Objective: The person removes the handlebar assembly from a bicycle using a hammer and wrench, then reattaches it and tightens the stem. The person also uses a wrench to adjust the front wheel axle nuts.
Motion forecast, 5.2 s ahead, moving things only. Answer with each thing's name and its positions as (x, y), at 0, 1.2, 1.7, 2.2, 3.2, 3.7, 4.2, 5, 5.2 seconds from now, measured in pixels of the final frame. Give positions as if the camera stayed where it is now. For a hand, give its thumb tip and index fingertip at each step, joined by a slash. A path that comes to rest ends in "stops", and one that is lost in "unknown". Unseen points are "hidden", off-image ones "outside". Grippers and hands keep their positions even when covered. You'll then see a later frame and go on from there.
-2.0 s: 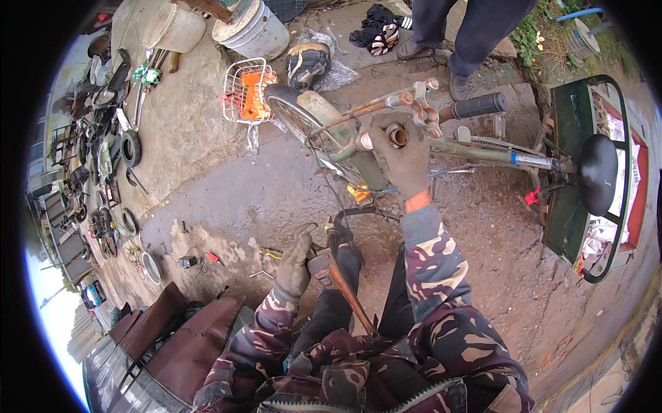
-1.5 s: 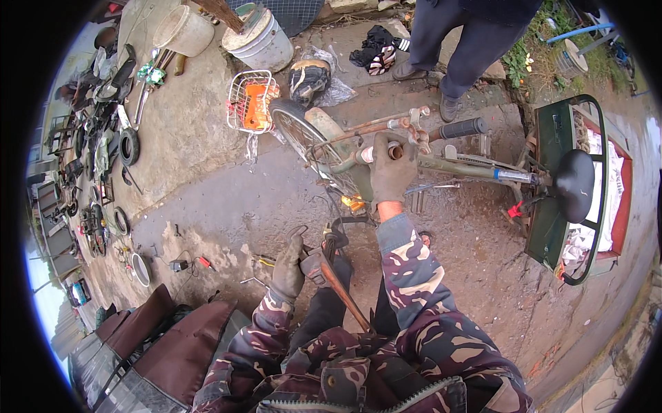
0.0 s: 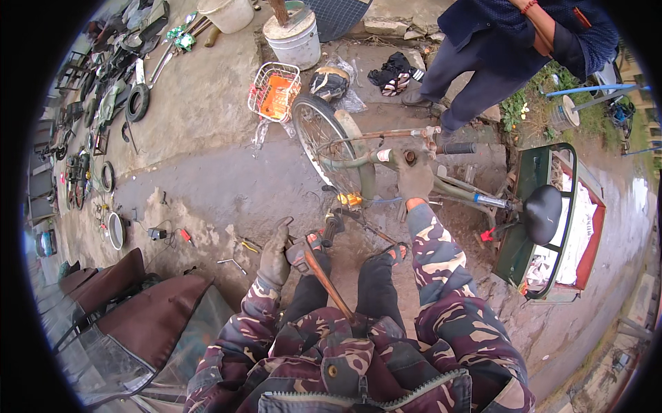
wooden-handled hammer: (322, 277) (302, 286) (311, 283) (319, 276) (313, 271) (316, 272) (313, 274) stops
left hand: (281, 228)/(293, 243) (261, 245)/(271, 236) (270, 241)/(280, 234) (280, 238)/(291, 229) (273, 233)/(283, 223) (279, 233)/(291, 225) (276, 233)/(287, 224) stops
right hand: (397, 152)/(410, 155) (403, 156)/(416, 150) (401, 158)/(415, 140) (405, 161)/(411, 139) (404, 155)/(415, 150) (401, 157)/(417, 153) (397, 157)/(415, 149) stops

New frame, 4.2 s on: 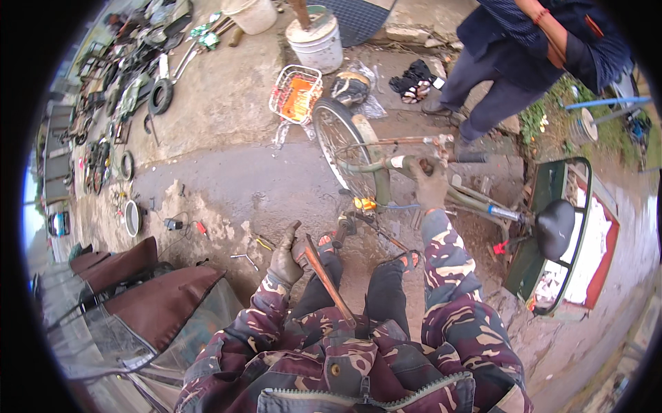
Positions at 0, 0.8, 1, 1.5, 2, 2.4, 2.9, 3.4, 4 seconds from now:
left hand: (288, 231)/(300, 223) (292, 231)/(301, 224) (291, 233)/(299, 225) (305, 250)/(299, 230) (304, 259)/(304, 230) (303, 261)/(304, 232) (300, 254)/(298, 234) (304, 251)/(300, 232) (289, 239)/(298, 231)

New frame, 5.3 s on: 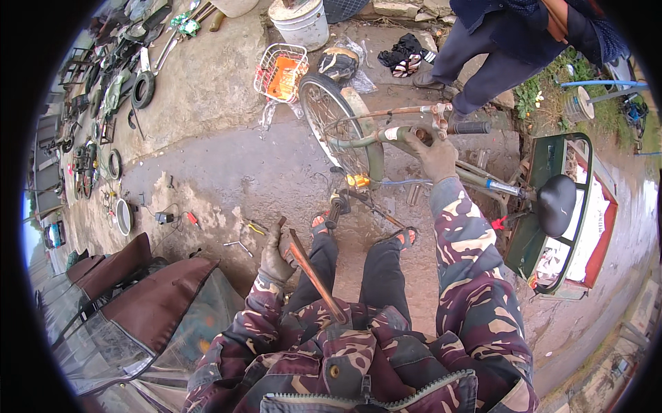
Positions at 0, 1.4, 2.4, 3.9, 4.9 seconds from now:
threaded metal headset ring: (417, 133) (420, 134) (420, 135) (420, 134) (438, 136)
left hand: (283, 237)/(284, 222) (287, 236)/(284, 219) (275, 224)/(288, 214) (269, 230)/(278, 217) (289, 244)/(285, 218)
right hand: (414, 144)/(429, 133) (417, 145)/(434, 134) (420, 149)/(434, 138) (423, 143)/(440, 136) (436, 131)/(430, 133)

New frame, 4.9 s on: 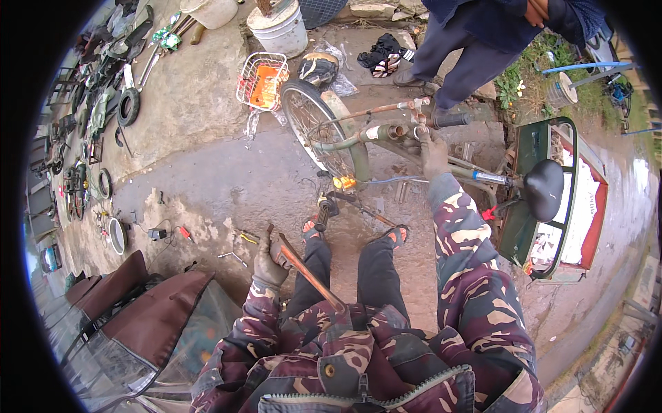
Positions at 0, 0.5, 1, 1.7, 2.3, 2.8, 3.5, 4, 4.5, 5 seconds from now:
wooden-handled hammer: (304, 269) (304, 266) (308, 231) (247, 263) (238, 260) stops
threaded metal headset ring: (420, 132) (403, 162) (390, 201) (352, 233) (343, 238) (334, 242) (311, 204) (377, 162) (373, 163) (367, 164)
thin metal bearing ring: (396, 131) (396, 131) (396, 131) (396, 131) (396, 131) (396, 131) (401, 142) (396, 145) (407, 161) (384, 173)
left hand: (281, 249)/(275, 225) (277, 243)/(269, 223) (246, 227)/(261, 225) (235, 284)/(240, 278) (281, 243)/(303, 244) (334, 218)/(341, 231) (317, 183)/(319, 199) (363, 132)/(389, 149) (371, 134)/(388, 141) (366, 151)/(385, 164)
right hand: (417, 127)/(412, 129) (418, 155)/(396, 158) (402, 194)/(387, 199) (356, 223)/(348, 233) (290, 261)/(297, 254) (370, 191)/(384, 178) (384, 136)/(398, 137) (376, 152)/(399, 138) (390, 155)/(402, 156) (387, 176)/(388, 176)

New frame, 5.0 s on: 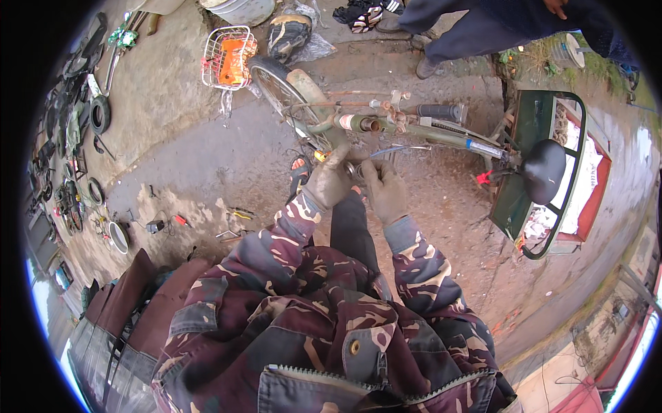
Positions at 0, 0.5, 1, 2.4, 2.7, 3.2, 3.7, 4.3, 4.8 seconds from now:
threaded metal headset ring: (340, 165) (329, 178) (342, 150) (406, 68) (401, 64) (397, 64) (326, 159) (314, 165) hidden
thin metal bearing ring: (362, 167) (352, 166) (363, 140) (447, 129) (440, 139) (434, 151) hidden hidden hidden
left hand: (340, 144)/(363, 155) (339, 152)/(353, 149) (348, 119)/(367, 122) (383, 53)/(425, 70) (378, 48)/(427, 73) (374, 48)/(416, 70) (312, 130)/(344, 132) (314, 147)/(321, 148) (344, 131)/(339, 114)
right hand: (365, 171)/(367, 167) (365, 162)/(355, 167) (386, 135)/(365, 140) (448, 122)/(416, 132) (442, 133)/(418, 149) (437, 145)/(411, 156) (349, 167)/(351, 155) (376, 142)/(364, 147) (394, 115)/(378, 121)

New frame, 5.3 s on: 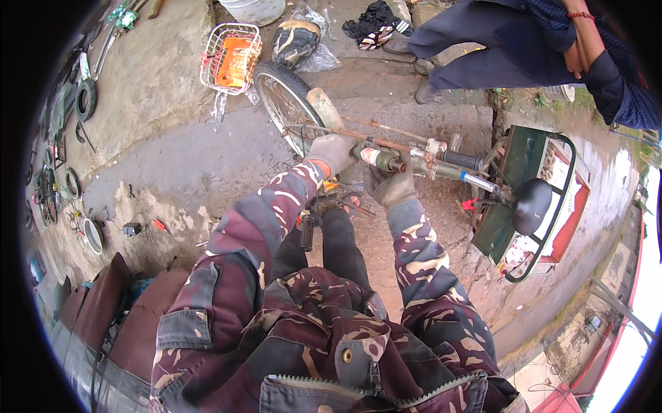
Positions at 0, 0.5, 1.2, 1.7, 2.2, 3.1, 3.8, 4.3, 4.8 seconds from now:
green cargo tricycle: (440, 169) (441, 167) (439, 166) (407, 170) (403, 171) (407, 174) (404, 175) stops
left hand: (354, 158)/(356, 142) (354, 159)/(357, 143) (354, 160)/(346, 150) (352, 164)/(352, 148) (351, 164)/(352, 148) (344, 158)/(344, 143) (352, 160)/(349, 148) stops
right hand: (407, 151)/(381, 155) (402, 151)/(391, 153) (399, 155)/(378, 151) (386, 139)/(370, 139) (386, 141)/(372, 141) (382, 138)/(372, 137) (370, 162)/(364, 154) (386, 156)/(373, 153) (404, 158)/(384, 154)

